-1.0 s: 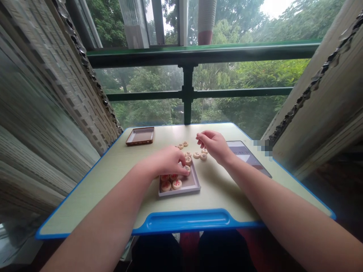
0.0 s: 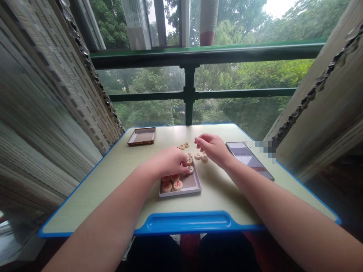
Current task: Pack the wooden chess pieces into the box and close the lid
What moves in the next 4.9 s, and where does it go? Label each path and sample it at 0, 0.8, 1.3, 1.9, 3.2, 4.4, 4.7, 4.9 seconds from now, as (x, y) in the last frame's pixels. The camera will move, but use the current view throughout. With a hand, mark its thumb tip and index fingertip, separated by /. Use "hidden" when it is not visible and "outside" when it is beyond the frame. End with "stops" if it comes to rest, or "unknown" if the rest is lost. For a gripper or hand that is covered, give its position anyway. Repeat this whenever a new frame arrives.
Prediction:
left hand: (190, 171)/(182, 171) (185, 166)/(182, 166) (173, 149)/(169, 151) (167, 152)/(175, 151) (163, 150)/(172, 149) (155, 160)/(164, 153) (161, 160)/(165, 151) (163, 155)/(165, 149)
right hand: (195, 138)/(195, 144) (199, 144)/(198, 146) (199, 163)/(195, 152) (195, 153)/(191, 151) (201, 152)/(195, 148) (202, 152)/(199, 149) (199, 151)/(198, 150) (200, 150)/(197, 149)

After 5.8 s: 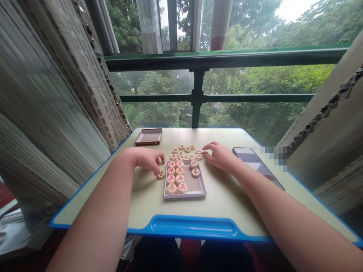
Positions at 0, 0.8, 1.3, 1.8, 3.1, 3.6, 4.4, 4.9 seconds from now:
round wooden chess piece with black character: (161, 175) (171, 146) (194, 147) (194, 163) (197, 174) stops
left hand: (157, 173)/(164, 163) (174, 149)/(173, 145) (196, 146)/(193, 147) (192, 148)/(188, 149) (187, 156)/(183, 161) (178, 153)/(183, 152) (171, 150)/(178, 149) (183, 154)/(183, 153)
right hand: (206, 153)/(203, 151) (204, 152)/(201, 149) (197, 154)/(194, 147) (198, 165)/(198, 160) (198, 160)/(198, 161) (198, 156)/(194, 154) (205, 154)/(199, 152) (204, 154)/(200, 151)

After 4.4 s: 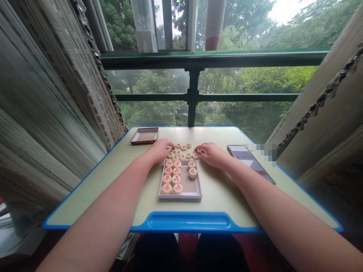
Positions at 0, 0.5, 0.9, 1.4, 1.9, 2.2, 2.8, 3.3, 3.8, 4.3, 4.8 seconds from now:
left hand: (167, 149)/(175, 148) (179, 153)/(179, 152) (169, 152)/(177, 150) (174, 153)/(176, 150) (165, 148)/(172, 146) (166, 146)/(171, 144) (178, 147)/(184, 147) (175, 145)/(180, 144) (176, 148)/(182, 148) (178, 147)/(181, 146) (186, 147)/(186, 144)
right hand: (201, 152)/(195, 151) (200, 152)/(196, 150) (198, 156)/(192, 155) (197, 158)/(191, 153) (187, 156)/(182, 158) (188, 151)/(185, 154) (195, 142)/(192, 147) (203, 148)/(195, 143) (198, 148)/(191, 145) (203, 146)/(201, 147) (198, 143)/(198, 142)

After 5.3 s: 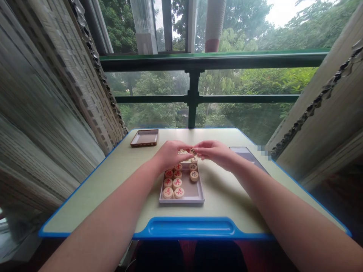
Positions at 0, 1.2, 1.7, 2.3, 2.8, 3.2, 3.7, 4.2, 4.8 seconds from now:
round wooden chess piece with black character: (192, 150) (183, 164) (186, 179) (186, 183) (189, 184) (189, 185) (191, 184) (191, 183) hidden
left hand: (194, 156)/(195, 149) (184, 170)/(182, 164) (186, 185)/(185, 175) (186, 186)/(183, 181) (187, 180)/(182, 181) (185, 181)/(182, 184) (188, 182)/(181, 185) (183, 165)/(181, 168) (182, 166)/(179, 169)
right hand: (194, 150)/(194, 149) (195, 166)/(191, 164) (194, 164)/(189, 162) (194, 163)/(189, 161) (195, 164)/(190, 162) (195, 164)/(190, 162) (195, 164)/(189, 162) (195, 179)/(191, 177) (194, 184)/(188, 183)

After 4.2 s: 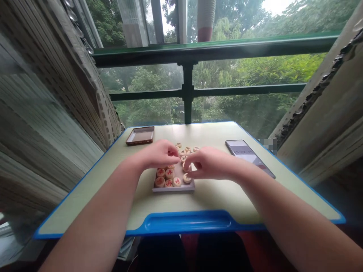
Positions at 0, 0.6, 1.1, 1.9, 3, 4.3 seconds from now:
round wooden chess piece with black character: (188, 168) (188, 174) (187, 174) stops
round wooden chess piece with red character: (177, 182) (177, 182) (177, 182) (177, 182) (175, 182) (162, 182)
left hand: (178, 161)/(177, 164) (177, 161)/(175, 165) (176, 161)/(175, 164) (178, 160)/(181, 160) (181, 155)/(180, 157) (175, 147)/(174, 149)
right hand: (191, 174)/(187, 172) (190, 179)/(185, 178) (189, 178)/(186, 176) (188, 168)/(190, 169) (183, 181)/(183, 182) (171, 182)/(174, 180)

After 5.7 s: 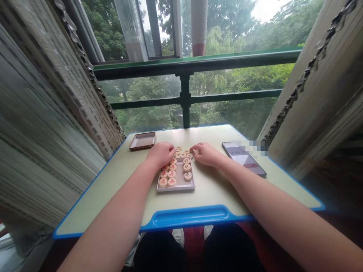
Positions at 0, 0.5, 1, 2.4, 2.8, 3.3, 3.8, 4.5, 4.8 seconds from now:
left hand: (175, 148)/(173, 152) (175, 148)/(173, 153) (179, 152)/(172, 159) (169, 151)/(174, 148) (176, 150)/(176, 150) (175, 152)/(175, 147) (175, 152)/(177, 147) (182, 147)/(179, 141) (183, 148)/(178, 144)
right hand: (195, 153)/(190, 150) (198, 153)/(195, 150) (198, 151)/(196, 147) (202, 157)/(191, 149) (195, 155)/(187, 153) (191, 157)/(185, 155) (189, 158)/(186, 156) (188, 148)/(185, 143) (187, 153)/(184, 148)

